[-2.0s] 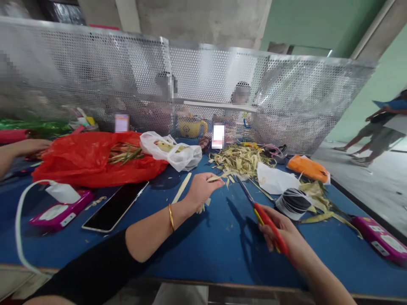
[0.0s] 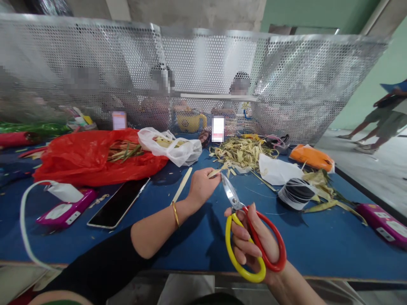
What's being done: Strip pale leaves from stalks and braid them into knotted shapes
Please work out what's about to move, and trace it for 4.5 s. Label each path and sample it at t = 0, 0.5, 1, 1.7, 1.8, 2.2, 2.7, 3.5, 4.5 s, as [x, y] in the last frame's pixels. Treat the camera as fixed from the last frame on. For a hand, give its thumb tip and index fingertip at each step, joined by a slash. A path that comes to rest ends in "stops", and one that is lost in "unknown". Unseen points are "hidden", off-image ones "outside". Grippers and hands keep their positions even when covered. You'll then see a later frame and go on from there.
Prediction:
scissors with red and yellow handles: [245, 224] [268, 214] [255, 210] stops
pale leafy stalk being braided: [214, 174] [217, 180] [214, 189] [244, 171] [247, 164] [231, 171] [226, 174] [226, 179] [220, 192]
left hand: [220, 174]/[219, 180] [234, 162]/[222, 165] [220, 167]/[225, 171] [224, 174]/[230, 181] [227, 176]/[235, 182] [240, 193]/[243, 194] [228, 179]/[237, 185] [234, 182]/[240, 191] [229, 182]/[228, 186]
right hand: [249, 203]/[230, 214] [254, 211]/[258, 214] [254, 202]/[255, 202] [240, 177]/[236, 181] [241, 173]/[240, 180] [236, 172]/[236, 179] [242, 171]/[244, 176] [232, 179]/[232, 187] [226, 198]/[223, 205]

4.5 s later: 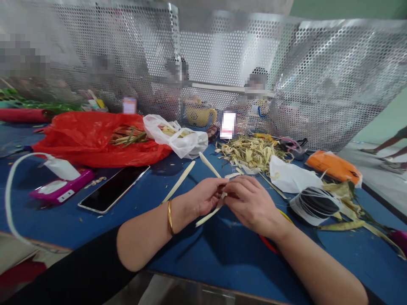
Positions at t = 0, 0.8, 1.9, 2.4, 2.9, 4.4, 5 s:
pale leafy stalk being braided: [222, 191] [226, 185] [243, 182] [221, 180] [227, 180] [236, 186] [230, 189]
left hand: [233, 182]/[232, 185] [235, 183]/[238, 187] [246, 199]/[245, 209] [225, 173]/[234, 175] [233, 177]/[236, 181] [233, 173]/[238, 176] [230, 175]/[233, 178]
right hand: [228, 199]/[223, 206] [243, 178]/[244, 186] [239, 182]/[239, 186] [231, 200]/[229, 203] [220, 206]/[215, 205] [234, 180]/[235, 188] [232, 192]/[228, 187]

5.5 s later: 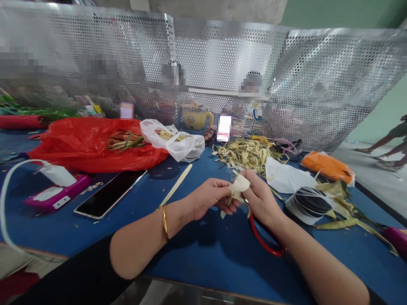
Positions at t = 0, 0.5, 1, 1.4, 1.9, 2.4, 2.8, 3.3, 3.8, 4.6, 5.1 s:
pale leafy stalk being braided: [236, 188] [237, 185] [240, 184] [239, 184] [227, 180] [229, 187] [232, 187] [232, 186] [231, 183] [231, 185] [232, 187]
left hand: [241, 194]/[240, 200] [235, 182]/[233, 187] [242, 192]/[237, 187] [241, 187]/[239, 187] [225, 175]/[223, 176] [233, 190]/[230, 188] [237, 186]/[233, 185] [236, 181]/[228, 178] [232, 182]/[229, 178] [235, 185]/[231, 180] [236, 185]/[236, 192]
right hand: [241, 183]/[239, 188] [242, 184]/[242, 188] [237, 182]/[242, 189] [241, 176]/[240, 188] [235, 182]/[231, 173] [238, 182]/[231, 190] [244, 171]/[236, 183] [247, 170]/[235, 171] [239, 180]/[240, 188] [238, 182]/[237, 189] [236, 182]/[237, 180]

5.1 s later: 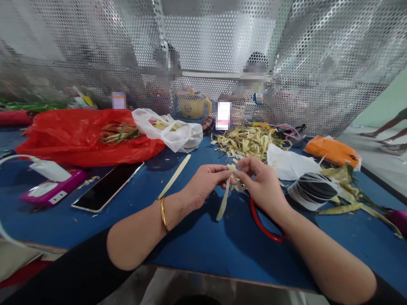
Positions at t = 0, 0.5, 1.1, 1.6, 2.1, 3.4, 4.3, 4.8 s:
pale leafy stalk being braided: [231, 176] [234, 190] [241, 195] [239, 198] [243, 196] [228, 175] [222, 171] [222, 171]
left hand: [236, 174]/[236, 181] [236, 184]/[235, 195] [243, 194]/[244, 201] [235, 196]/[237, 201] [240, 201]/[240, 208] [238, 172]/[238, 181] [236, 171]/[232, 177] [238, 177]/[229, 180]
right hand: [236, 171]/[237, 169] [233, 173]/[234, 181] [234, 176]/[238, 179] [238, 182]/[239, 184] [244, 159]/[249, 167] [237, 166]/[233, 173] [233, 181]/[225, 177] [226, 187]/[225, 193]

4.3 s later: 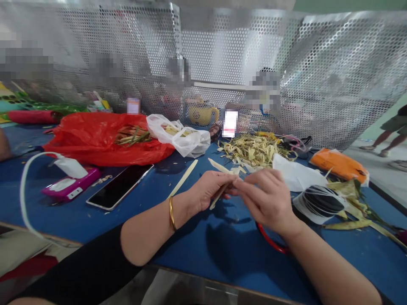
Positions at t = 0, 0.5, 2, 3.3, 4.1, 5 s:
pale leafy stalk being braided: [229, 178] [230, 178] [234, 178] [237, 187] [236, 179] [232, 175]
right hand: [240, 188]/[232, 184] [232, 193]/[231, 199] [243, 179]/[241, 185] [242, 183]/[242, 190] [247, 177]/[240, 172] [239, 179]/[240, 177]

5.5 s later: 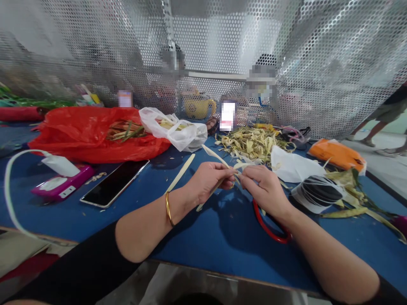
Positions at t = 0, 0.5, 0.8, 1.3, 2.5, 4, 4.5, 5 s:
pale leafy stalk being braided: [233, 171] [237, 179] [237, 183] [242, 184] [233, 169] [224, 170] [230, 171] [238, 173]
left hand: [239, 170]/[234, 175] [242, 174]/[235, 181] [242, 188]/[241, 192] [241, 194]/[243, 203] [240, 172]/[244, 173] [224, 163]/[232, 167] [235, 166]/[236, 175] [239, 169]/[241, 179]
right hand: [240, 175]/[251, 192] [239, 173]/[242, 183] [234, 176]/[236, 185] [237, 176]/[242, 185] [228, 180]/[234, 194] [231, 188]/[227, 184] [220, 198]/[219, 201] [241, 170]/[244, 178]

